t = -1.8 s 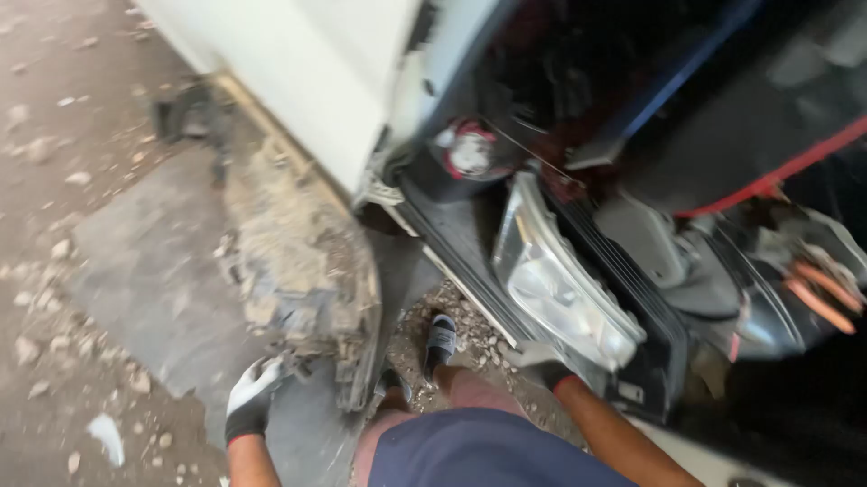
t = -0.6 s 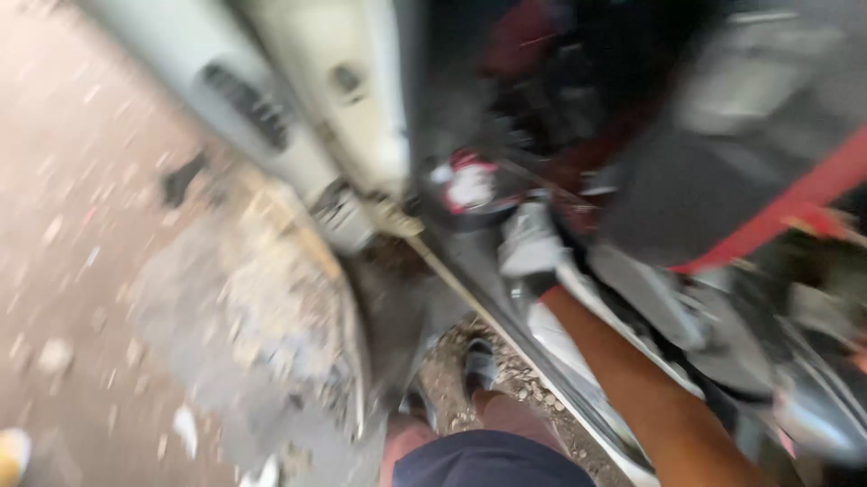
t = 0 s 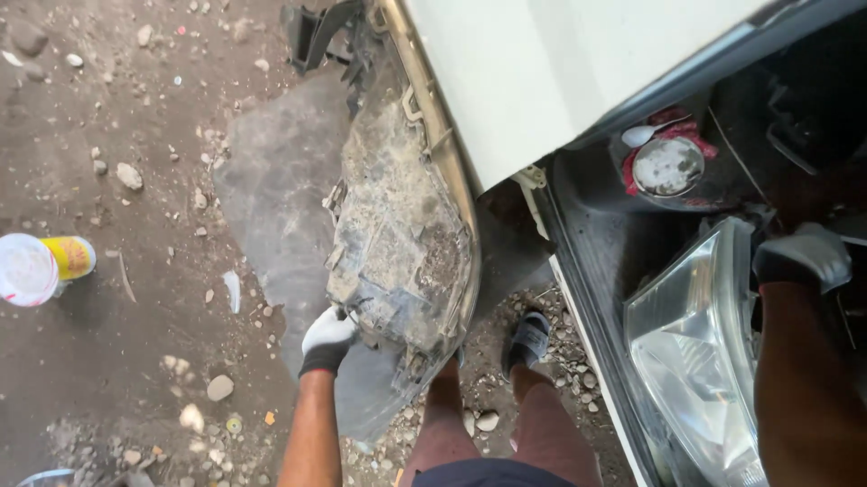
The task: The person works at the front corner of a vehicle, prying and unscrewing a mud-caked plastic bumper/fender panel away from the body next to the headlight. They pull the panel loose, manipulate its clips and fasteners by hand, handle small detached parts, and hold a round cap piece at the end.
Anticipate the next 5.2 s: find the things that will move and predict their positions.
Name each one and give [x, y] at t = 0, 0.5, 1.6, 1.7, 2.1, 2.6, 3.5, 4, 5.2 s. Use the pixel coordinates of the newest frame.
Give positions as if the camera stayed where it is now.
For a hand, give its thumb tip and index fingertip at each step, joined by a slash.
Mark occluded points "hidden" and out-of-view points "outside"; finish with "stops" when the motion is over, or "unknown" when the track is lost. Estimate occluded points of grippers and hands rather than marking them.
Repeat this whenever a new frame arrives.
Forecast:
mud-caked plastic headlight housing: [400, 210] [414, 201] [392, 245] [392, 245] [392, 245] [392, 229] [397, 226] [400, 228] [391, 240]
thin metal rod: [738, 162] [782, 215] [509, 368] [500, 328] [511, 402] [531, 441] hidden hidden [492, 351]
left hand: [357, 311]/[353, 314] [361, 308]/[350, 305] [515, 385]/[520, 384] [508, 385]/[517, 388] [409, 335]/[384, 285] [422, 285]/[386, 232] [418, 287]/[390, 233] [420, 285]/[391, 229] [437, 353]/[444, 350]
right hand: [779, 249]/[792, 256] [774, 286]/[793, 290] [501, 371]/[496, 354] [477, 345]/[473, 346] [462, 331]/[470, 336] [457, 318]/[468, 322] [463, 295]/[477, 304] [457, 303]/[471, 314] [463, 363]/[460, 366]

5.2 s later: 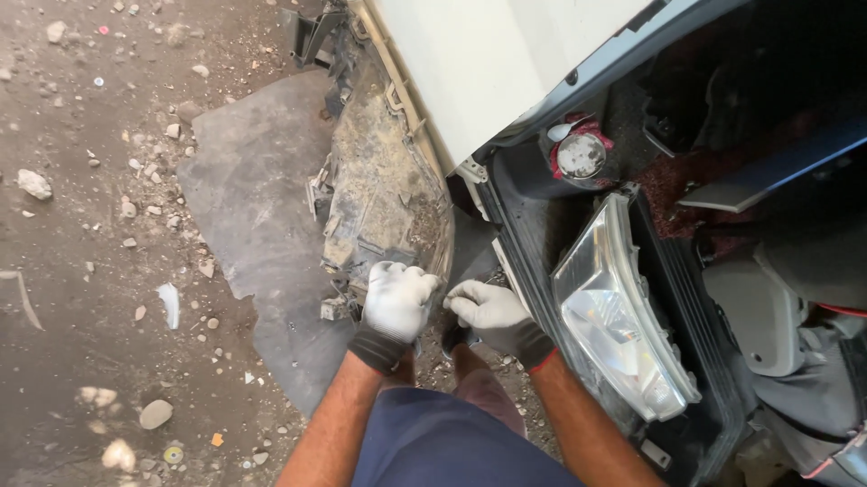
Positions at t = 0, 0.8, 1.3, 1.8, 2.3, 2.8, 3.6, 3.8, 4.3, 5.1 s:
thin metal rod: [461, 314] [519, 318] [558, 321] [503, 290] [452, 261] [451, 256] [447, 255] hidden hidden hidden
left hand: [429, 294]/[435, 290] [432, 268]/[422, 219] [434, 272]/[419, 222] [438, 264]/[420, 221] [436, 255]/[423, 220] [434, 253]/[421, 218] [433, 252]/[426, 223] [437, 253]/[430, 227] [437, 249]/[428, 225] [441, 246]/[431, 221]
right hand: [454, 298]/[450, 305] [452, 265]/[451, 256] [462, 270]/[455, 258] [454, 264]/[455, 255] [452, 264]/[452, 254] [452, 256]/[450, 254] stops

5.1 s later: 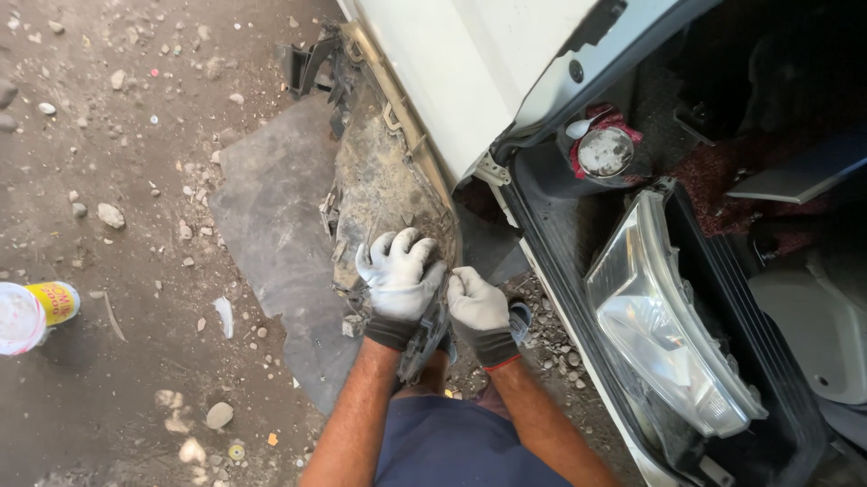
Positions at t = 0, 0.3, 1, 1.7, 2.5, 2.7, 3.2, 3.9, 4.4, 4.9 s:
mud-caked plastic headlight housing: [387, 200] [388, 198] [392, 199] [387, 213] [383, 214] [379, 211] [371, 209] [385, 211] [381, 208] [379, 206]
thin metal rod: hidden [483, 257] [468, 290] hidden hidden hidden hidden hidden hidden hidden
left hand: [443, 265]/[431, 241] [437, 265]/[440, 246] [433, 237]/[432, 236] [406, 248]/[397, 215] [406, 251]/[395, 218] [406, 253]/[394, 219] [404, 251]/[393, 217] [431, 269]/[419, 240] [429, 279]/[416, 238] [432, 272]/[414, 238]
right hand: [453, 277]/[454, 273] [483, 270]/[474, 266] [462, 287]/[461, 284] [451, 278]/[455, 281] [452, 276]/[457, 281] [441, 272]/[454, 278] [439, 268]/[442, 274] [441, 269]/[442, 277] [445, 274]/[452, 278] [443, 270]/[452, 276]

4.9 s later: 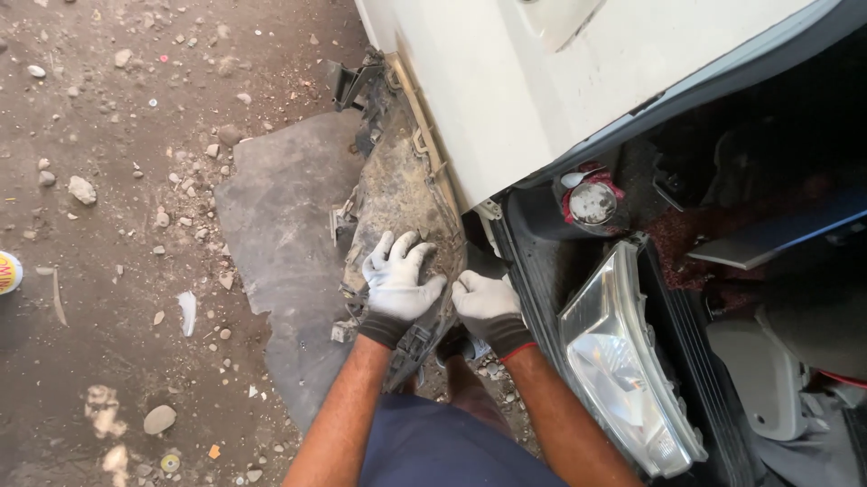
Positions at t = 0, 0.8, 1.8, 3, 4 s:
right hand: [454, 280]/[459, 288] [462, 269]/[458, 255] [449, 266]/[459, 250] [443, 251]/[462, 256] [445, 260]/[449, 250]

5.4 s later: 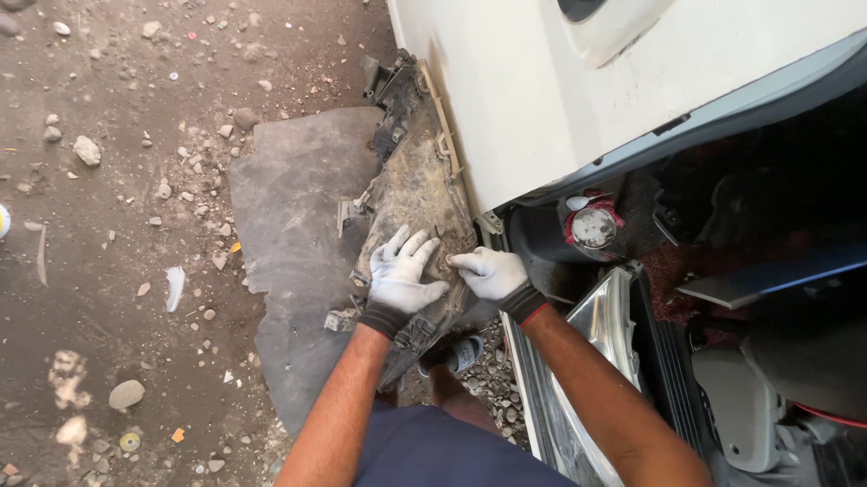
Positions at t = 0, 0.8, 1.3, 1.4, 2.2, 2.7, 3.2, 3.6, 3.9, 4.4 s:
thin metal rod: hidden hidden [472, 310] [480, 303] [456, 292] [453, 289] [451, 285] [450, 288] hidden hidden
left hand: [444, 291]/[433, 241] [442, 293]/[431, 243] [440, 287]/[441, 251] [440, 286]/[441, 255] [448, 289]/[425, 231] [446, 290]/[426, 230] [446, 290]/[423, 231] stops
right hand: [462, 270]/[453, 261] [452, 276]/[461, 265] [470, 322]/[481, 325] [470, 316]/[483, 319] [454, 284]/[456, 298] [452, 292]/[451, 305] [454, 286]/[453, 299] [453, 289]/[450, 294] stops

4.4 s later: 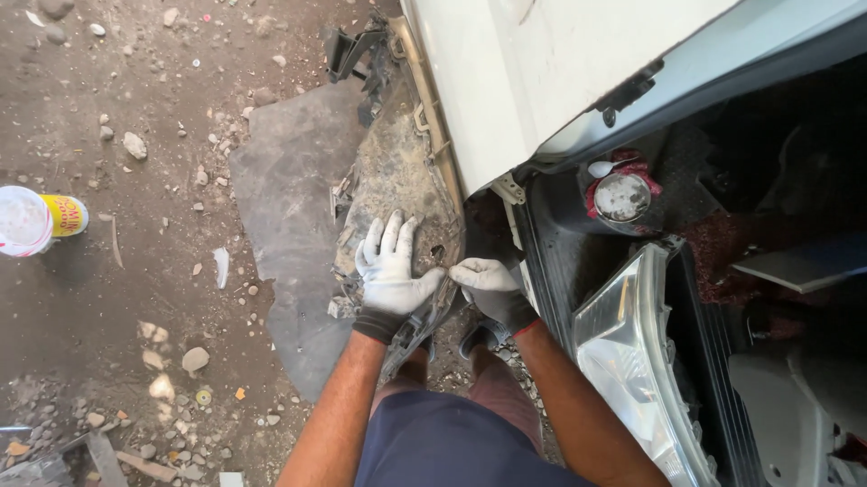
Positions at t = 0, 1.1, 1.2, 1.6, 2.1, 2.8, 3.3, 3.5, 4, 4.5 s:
right hand: [453, 273]/[451, 282] [455, 272]/[454, 281] [453, 273]/[454, 283] [441, 267]/[451, 278] [447, 262]/[457, 277] [441, 239]/[456, 253] [443, 251]/[454, 265] [450, 249]/[462, 266] [448, 242]/[461, 258] [460, 249]/[454, 257]

